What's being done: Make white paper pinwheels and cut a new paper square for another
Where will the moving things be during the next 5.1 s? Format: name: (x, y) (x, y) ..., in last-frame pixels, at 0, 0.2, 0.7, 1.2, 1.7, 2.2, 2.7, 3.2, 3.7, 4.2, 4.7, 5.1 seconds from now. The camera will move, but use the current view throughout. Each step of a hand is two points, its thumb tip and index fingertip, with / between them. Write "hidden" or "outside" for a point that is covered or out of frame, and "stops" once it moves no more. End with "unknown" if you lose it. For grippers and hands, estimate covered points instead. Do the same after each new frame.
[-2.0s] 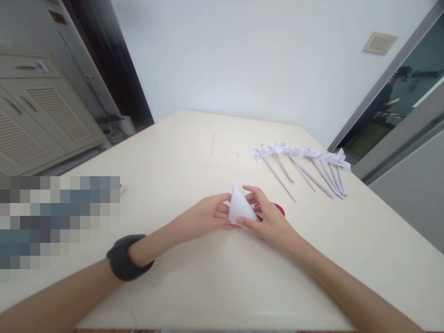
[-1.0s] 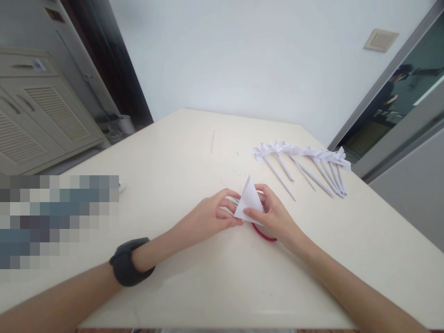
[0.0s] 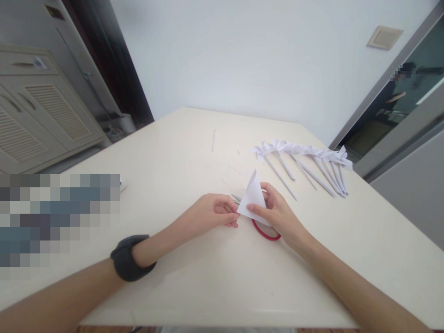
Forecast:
right hand: (250, 205)/(251, 190) (250, 206)/(251, 190) (250, 207)/(250, 191) (249, 207)/(251, 192) (249, 208)/(251, 192) (251, 201)/(250, 196) (255, 199)/(253, 200) (259, 203)/(258, 208) (260, 203)/(263, 208) (259, 203)/(267, 207) (259, 203)/(272, 207) (259, 203)/(271, 208)

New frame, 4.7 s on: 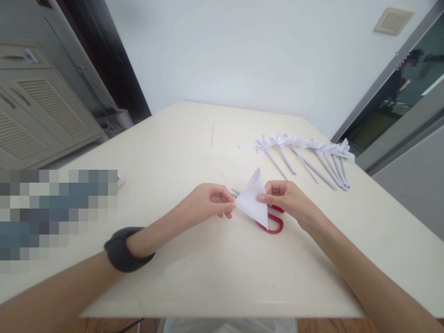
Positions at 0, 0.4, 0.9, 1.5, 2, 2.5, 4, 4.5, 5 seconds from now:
white paper triangle: (253, 200) (254, 200) (251, 196) (256, 195) (258, 192) (257, 191) (249, 184) (248, 185) (239, 176)
left hand: (238, 205)/(234, 208) (239, 205)/(235, 208) (237, 205)/(234, 207) (241, 204)/(235, 207) (241, 209)/(237, 212) (240, 208)/(235, 210) (233, 195)/(229, 199) (233, 193)/(228, 198) (225, 185)/(223, 190)
right hand: (259, 196)/(272, 201) (259, 197)/(272, 201) (260, 195)/(263, 198) (251, 201)/(250, 196) (244, 212)/(244, 197) (247, 209)/(252, 207) (258, 195)/(261, 199) (258, 193)/(271, 202) (262, 191)/(266, 201)

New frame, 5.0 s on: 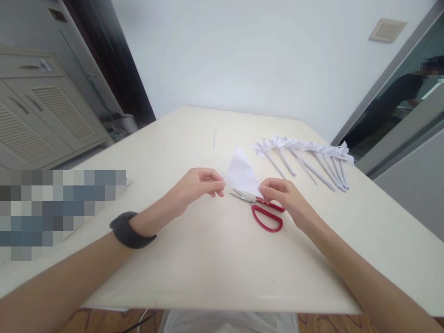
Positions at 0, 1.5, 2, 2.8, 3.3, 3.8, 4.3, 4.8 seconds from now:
white paper triangle: (241, 175) (242, 169) (254, 199) (253, 198) (256, 193) (255, 194) (253, 199) (253, 206)
left hand: (227, 183)/(225, 188) (226, 180)/(224, 183) (224, 195)/(230, 196) (229, 195)/(232, 196) (238, 197)/(240, 199) (240, 197)/(236, 202) (239, 200)/(233, 205) (239, 205)/(234, 208)
right hand: (263, 189)/(266, 199) (264, 185)/(260, 188) (263, 186)/(260, 183) (251, 198)/(249, 201) (254, 194)/(249, 195) (251, 198)/(248, 195) (258, 190)/(255, 192) (262, 185)/(272, 194)

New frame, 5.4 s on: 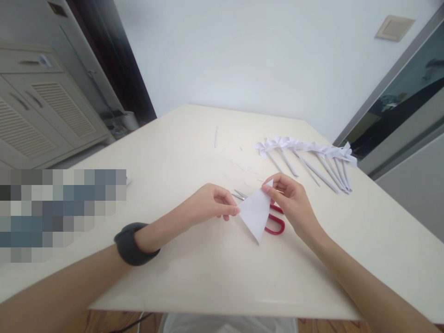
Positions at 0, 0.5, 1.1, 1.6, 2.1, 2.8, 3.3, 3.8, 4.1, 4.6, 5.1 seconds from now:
white paper triangle: (255, 212) (255, 214) (255, 213) (255, 214) (254, 201) (255, 202) (256, 208) (256, 214) (256, 215) (256, 216) (255, 201)
right hand: (266, 186)/(269, 193) (266, 186)/(271, 193) (272, 182)/(270, 192) (272, 182)/(271, 194) (259, 191)/(252, 197) (261, 190)/(258, 206) (262, 190)/(265, 205) (264, 188)/(258, 195) (267, 185)/(257, 196) (269, 184)/(260, 194) (261, 190)/(253, 192)

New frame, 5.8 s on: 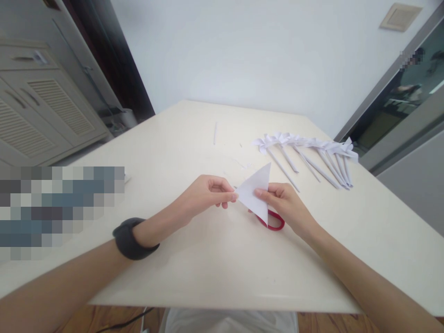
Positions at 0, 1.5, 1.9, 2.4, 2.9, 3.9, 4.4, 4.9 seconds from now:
white paper triangle: (256, 193) (250, 181) (250, 181) (249, 179) (249, 176) (244, 169) (241, 182) (239, 208)
left hand: (240, 195)/(235, 200) (236, 187)/(230, 193) (236, 188)/(230, 194) (235, 186)/(230, 193) (234, 185)/(229, 193) (232, 181)/(230, 187) (231, 182)/(231, 182) (235, 193)/(237, 190)
right hand: (258, 190)/(253, 204) (261, 187)/(261, 204) (261, 187)/(262, 204) (260, 187)/(262, 205) (261, 187)/(264, 207) (264, 185)/(264, 198) (264, 188)/(252, 189) (266, 193)/(252, 186)

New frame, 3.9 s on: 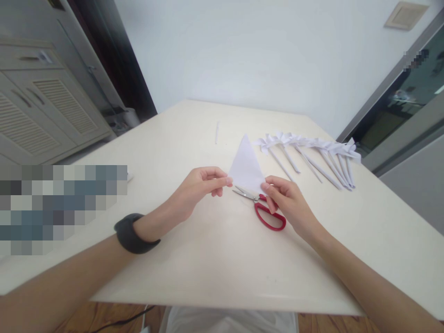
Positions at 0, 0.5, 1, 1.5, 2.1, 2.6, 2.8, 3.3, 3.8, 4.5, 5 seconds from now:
white paper triangle: (246, 168) (242, 181) (240, 207) (235, 210) (240, 192) (238, 184) (238, 184) (238, 180) (247, 191) (265, 181) (272, 183)
left hand: (233, 180)/(231, 186) (232, 182)/(233, 182) (236, 193)/(238, 189) (232, 194)/(238, 195) (246, 201)/(251, 204) (242, 196)/(240, 208) (241, 196)/(237, 208) (243, 194)/(235, 208) (248, 208)/(242, 219) stops
right hand: (265, 184)/(265, 198) (265, 188)/(254, 188) (267, 193)/(253, 186) (260, 187)/(253, 196) (258, 193)/(255, 201) (257, 191)/(255, 200) (261, 188)/(256, 202) (260, 190)/(256, 203) (252, 203)/(259, 232) (256, 199)/(263, 228) (255, 203)/(264, 230)

